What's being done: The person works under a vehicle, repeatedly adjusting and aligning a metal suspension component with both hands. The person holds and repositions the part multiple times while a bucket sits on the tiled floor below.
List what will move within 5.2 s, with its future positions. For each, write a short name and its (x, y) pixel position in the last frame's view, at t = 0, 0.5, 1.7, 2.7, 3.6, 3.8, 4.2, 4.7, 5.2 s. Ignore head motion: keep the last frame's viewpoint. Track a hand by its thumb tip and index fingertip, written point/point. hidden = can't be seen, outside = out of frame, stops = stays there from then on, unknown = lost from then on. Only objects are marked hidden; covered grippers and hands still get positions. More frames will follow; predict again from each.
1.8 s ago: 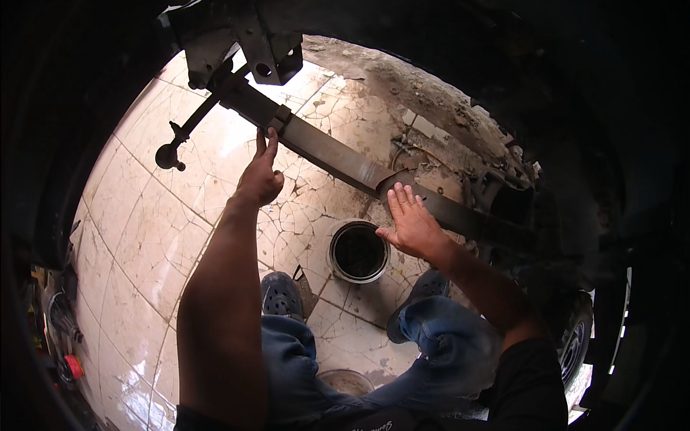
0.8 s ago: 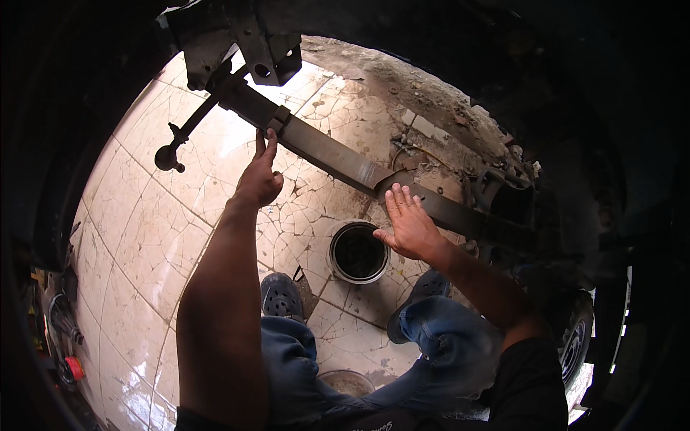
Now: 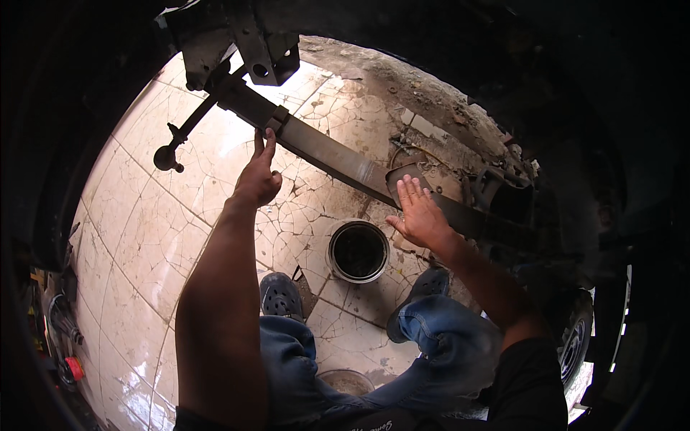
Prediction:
right hand: (383, 221)/(398, 184) (377, 226)/(394, 188) (388, 232)/(399, 183) (392, 221)/(399, 181) (395, 219)/(397, 186) (399, 211)/(402, 178) (403, 205)/(405, 174) (405, 205)/(407, 175) (406, 228)/(410, 189)

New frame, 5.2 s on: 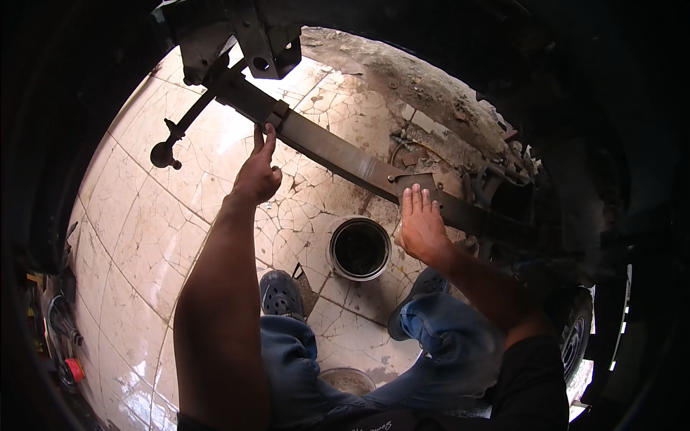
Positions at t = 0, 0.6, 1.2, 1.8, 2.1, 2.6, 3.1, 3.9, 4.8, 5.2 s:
dark sandpaper sheet: (416, 191) (412, 193) (424, 184) (404, 193) (420, 184) (401, 192) (402, 195) (407, 192) (416, 188) (417, 187)
right hand: (407, 225)/(412, 186) (395, 230)/(402, 183) (403, 221)/(411, 177) (389, 233)/(394, 186) (398, 222)/(407, 177) (394, 233)/(393, 186) (398, 227)/(394, 184) (402, 224)/(401, 180) (405, 225)/(408, 178) (403, 224)/(409, 176)

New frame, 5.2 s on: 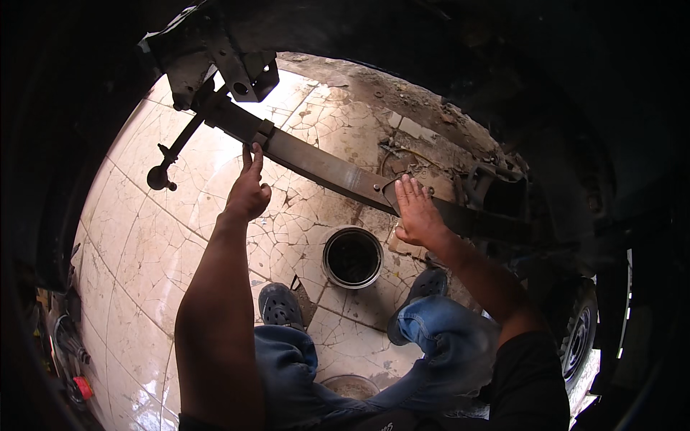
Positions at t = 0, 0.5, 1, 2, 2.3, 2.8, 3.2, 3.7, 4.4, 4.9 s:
dark sandpaper sheet: (405, 193) (394, 198) (400, 194) (389, 205) (409, 193) (388, 202) (390, 200) (408, 191) (407, 189) (395, 201)
right hand: (395, 230)/(396, 183) (389, 234)/(390, 187) (394, 230)/(395, 184) (387, 245)/(384, 198) (399, 231)/(401, 184) (389, 237)/(389, 189) (391, 234)/(389, 188) (400, 226)/(403, 179) (400, 227)/(396, 180) (389, 232)/(389, 189)

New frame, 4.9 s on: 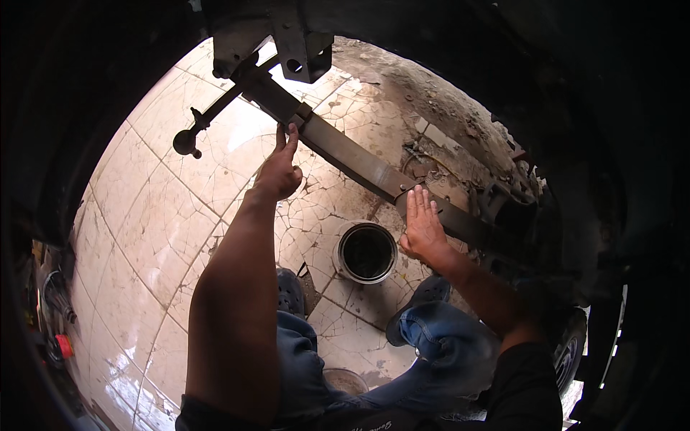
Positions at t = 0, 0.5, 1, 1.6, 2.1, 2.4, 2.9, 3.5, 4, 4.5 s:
dark sandpaper sheet: (416, 204) (417, 203) (416, 206) (411, 203) (426, 196) (428, 197) (418, 199) (415, 199) (425, 205) (447, 209)
right hand: (405, 233)/(413, 190) (408, 231)/(414, 191) (410, 228)/(414, 192) (404, 231)/(407, 191) (414, 224)/(419, 186) (415, 228)/(421, 186) (405, 234)/(412, 187) (407, 232)/(412, 186) (415, 236)/(421, 191) (433, 241)/(441, 199)

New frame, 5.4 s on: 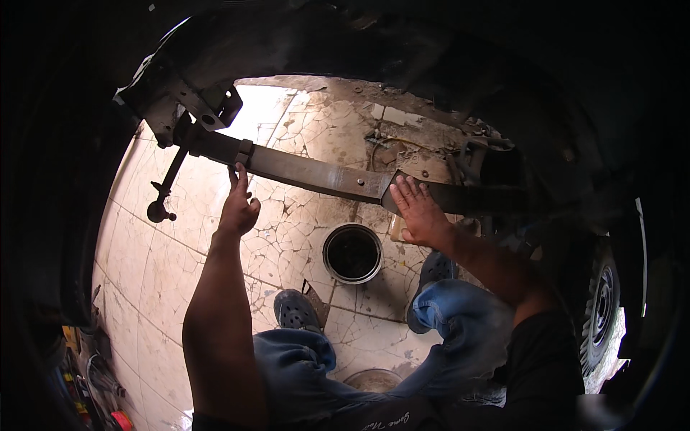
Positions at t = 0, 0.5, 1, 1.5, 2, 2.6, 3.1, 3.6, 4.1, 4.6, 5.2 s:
dark sandpaper sheet: (402, 193) (425, 186) (420, 198) (424, 194) (414, 200) (426, 190) (402, 192) (422, 182) (429, 184) (407, 190) (443, 192)
left hand: (251, 201)/(239, 161) (252, 201)/(239, 160) (240, 196)/(233, 162) (247, 206)/(240, 175) (254, 224)/(245, 187) (227, 214)/(214, 175) (267, 174)/(233, 138) (255, 180)/(227, 152) (253, 193)/(234, 152) stops
right hand: (404, 229)/(395, 185) (421, 219)/(414, 179) (420, 232)/(407, 192) (420, 225)/(413, 188) (415, 231)/(410, 191) (426, 216)/(417, 181) (407, 225)/(392, 182) (418, 219)/(410, 174) (426, 218)/(421, 175) (409, 222)/(395, 182) (439, 223)/(432, 183)

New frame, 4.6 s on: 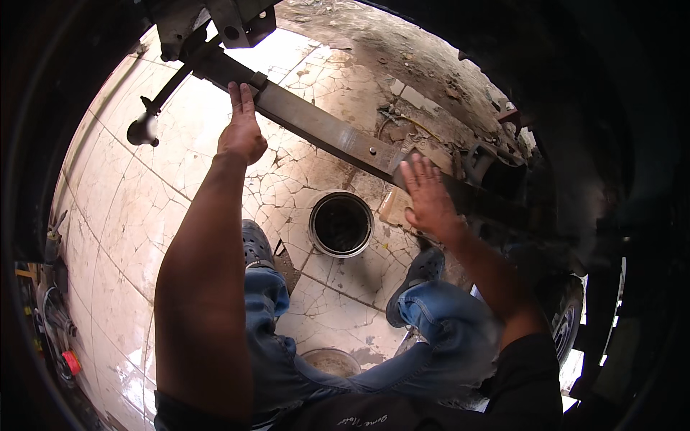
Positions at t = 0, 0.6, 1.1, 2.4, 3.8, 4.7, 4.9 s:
dark sandpaper sheet: (414, 172) (449, 186) (442, 179) (414, 169) (443, 183) (445, 182) (428, 193)
right hand: (407, 206)/(405, 160) (435, 215)/(441, 173) (428, 210)/(430, 170) (406, 204)/(402, 160) (432, 219)/(433, 176) (429, 219)/(437, 175) (418, 226)/(424, 181)

